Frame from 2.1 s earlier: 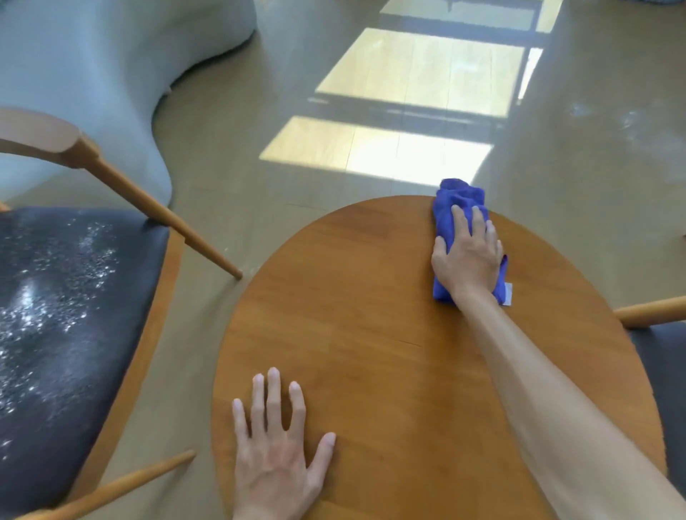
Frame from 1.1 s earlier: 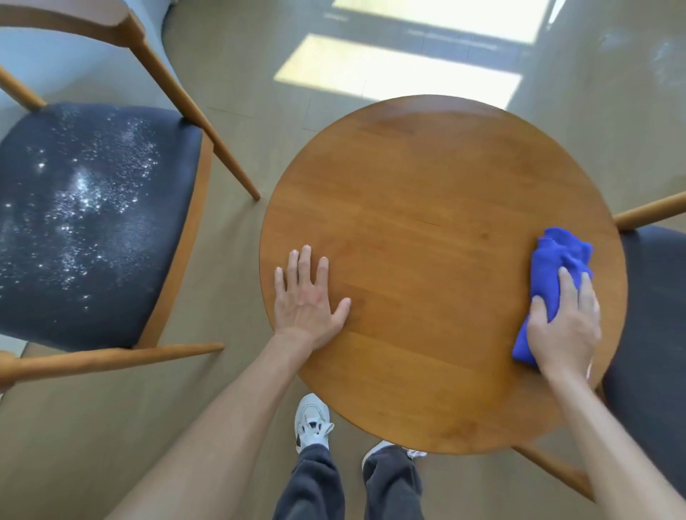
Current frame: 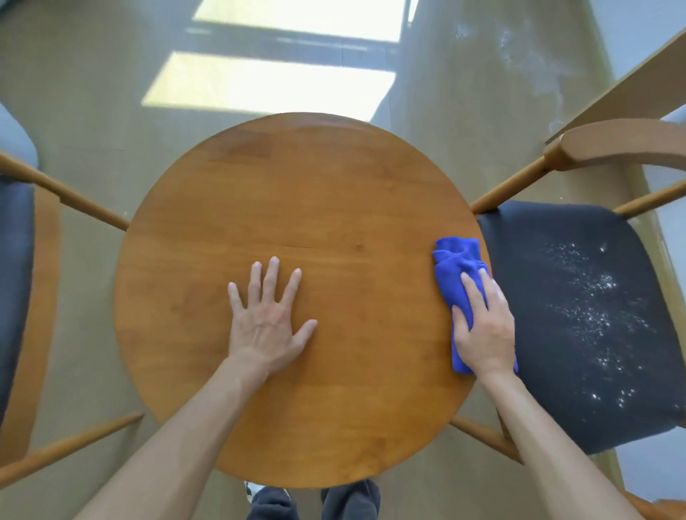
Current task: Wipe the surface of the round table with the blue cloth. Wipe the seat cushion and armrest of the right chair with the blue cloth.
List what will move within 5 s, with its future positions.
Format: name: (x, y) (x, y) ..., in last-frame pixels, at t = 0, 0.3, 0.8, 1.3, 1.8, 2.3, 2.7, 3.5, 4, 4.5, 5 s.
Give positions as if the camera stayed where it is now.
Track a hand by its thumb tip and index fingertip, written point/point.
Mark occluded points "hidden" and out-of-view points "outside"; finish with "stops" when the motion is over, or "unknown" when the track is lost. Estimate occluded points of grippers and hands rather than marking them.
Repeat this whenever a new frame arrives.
blue cloth: (469, 302) (452, 241) (270, 324) (430, 395) (225, 412) (184, 247) (332, 151) (327, 297) (238, 282) outside outside
left hand: (315, 317)/(294, 266) (312, 299)/(287, 251) (197, 331)/(189, 289) (188, 344)/(175, 312) (110, 359)/(100, 325) (153, 284)/(144, 270) (227, 228)/(213, 204) (219, 334)/(192, 296) (183, 380)/(178, 335) outside outside
right hand: (458, 309)/(466, 279) (433, 239)/(457, 214) (243, 352)/(238, 316) (415, 400)/(421, 368) (204, 441)/(192, 408) (174, 275)/(158, 252) (318, 159)/(316, 128) (303, 301)/(311, 273) (221, 298)/(236, 264) outside outside

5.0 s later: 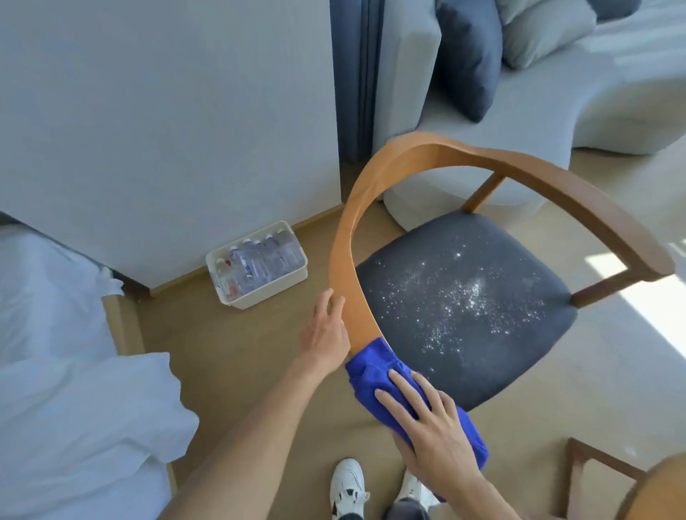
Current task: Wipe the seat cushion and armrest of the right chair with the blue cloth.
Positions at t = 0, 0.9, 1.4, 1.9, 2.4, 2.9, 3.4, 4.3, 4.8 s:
blue cloth: (413, 407) (379, 324) (484, 370) (489, 316) (486, 282) (424, 316) (437, 335) (424, 370) (482, 352)
left hand: (337, 316)/(340, 293) (337, 306)/(331, 277) (399, 314)/(393, 286) (410, 300)/(395, 292) (406, 307)/(392, 301) (408, 304)/(394, 303) (404, 303)/(388, 299) (405, 301)/(395, 289) (404, 296)/(392, 280)
right hand: (401, 427)/(382, 398) (361, 340)/(351, 311) (482, 372)/(476, 341) (484, 320)/(481, 298) (479, 287)/(481, 266) (408, 326)/(408, 306) (449, 350)/(426, 336) (415, 385)/(412, 365) (487, 368)/(474, 347)

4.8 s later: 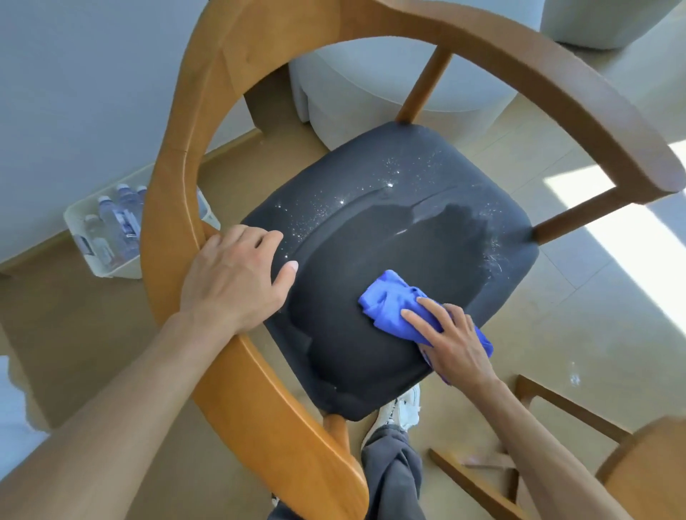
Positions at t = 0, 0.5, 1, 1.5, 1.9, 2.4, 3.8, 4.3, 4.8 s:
blue cloth: (421, 318) (504, 218) (343, 251) (321, 284) (449, 192) (415, 165) (526, 249) (389, 352) (339, 311)
right hand: (427, 338)/(410, 314) (503, 212)/(518, 194) (338, 264)/(332, 240) (321, 288)/(302, 281) (441, 195)/(448, 173) (401, 159)/(413, 144) (522, 246)/(535, 224) (375, 366)/(377, 343) (337, 331)/(318, 313)

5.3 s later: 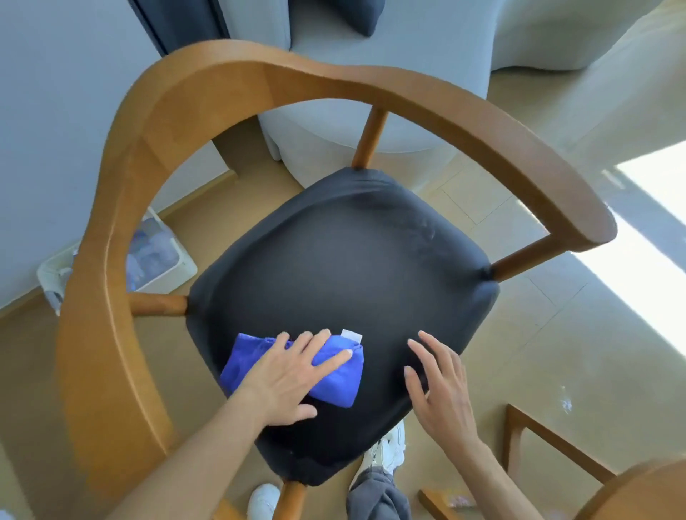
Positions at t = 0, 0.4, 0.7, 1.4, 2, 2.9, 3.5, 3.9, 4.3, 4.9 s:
blue cloth: (295, 368) (287, 314) (288, 312) (289, 314) (322, 257) (428, 227) (285, 214) (395, 210) (413, 201) (322, 195)
left hand: (319, 398)/(347, 344) (312, 320)/(300, 278) (313, 320)/(299, 292) (308, 309)/(297, 288) (335, 258)/(331, 233) (433, 228)/(455, 212) (283, 204)/(285, 186) (412, 219)/(415, 197) (430, 196)/(435, 181) (319, 192)/(325, 176)
right hand: (410, 366)/(412, 344) (414, 362)/(412, 342) (389, 327)/(391, 301) (382, 328)/(387, 296) (380, 330)/(386, 295) (380, 331)/(385, 297) (378, 334)/(384, 295) (379, 332)/(386, 296) (379, 334)/(384, 296) (378, 338)/(384, 296)

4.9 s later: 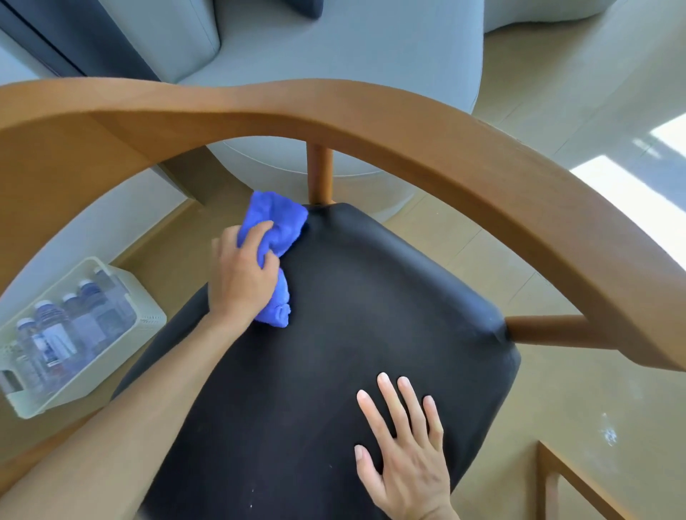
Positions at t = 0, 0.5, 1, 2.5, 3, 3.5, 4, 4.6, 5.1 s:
blue cloth: (268, 255) (339, 261) (332, 308) outside (339, 512) (302, 514) outside outside outside
left hand: (262, 252)/(268, 228) (355, 270)/(354, 241) (322, 326)/(345, 297) (282, 508)/(271, 449) outside/(130, 473) outside outside outside outside
right hand: (359, 449)/(362, 388) (359, 442)/(364, 388) (360, 439)/(365, 387) outside/(367, 475) outside/(321, 474) outside/(271, 487) outside outside outside

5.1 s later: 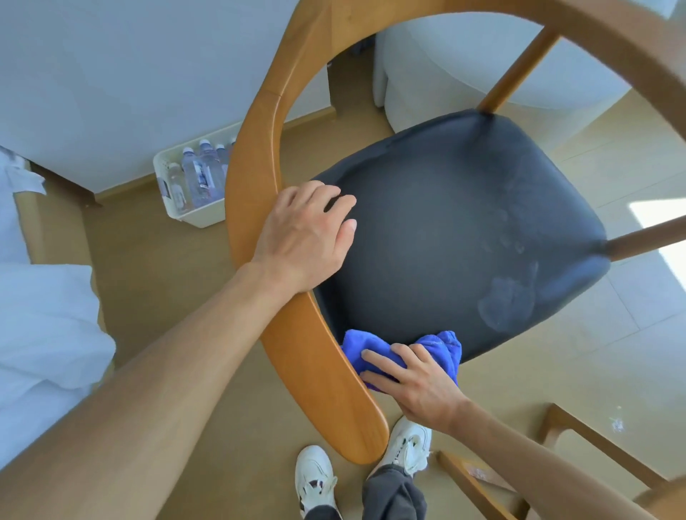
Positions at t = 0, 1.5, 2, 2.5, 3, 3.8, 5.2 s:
blue cloth: (402, 357) (499, 258) (515, 185) (346, 234) (523, 273) (413, 360) (361, 364)
left hand: (345, 219)/(343, 199) (369, 234)/(352, 209) (373, 234)/(358, 210) (365, 234)/(348, 213) (365, 236)/(352, 208) (371, 252)/(363, 219) (358, 300)/(317, 189)
right hand: (398, 377)/(368, 373) (496, 270)/(485, 244) (506, 176)/(525, 157) (332, 250)/(323, 228) (523, 288)/(516, 261) (403, 376)/(402, 348) (399, 376)/(373, 303)

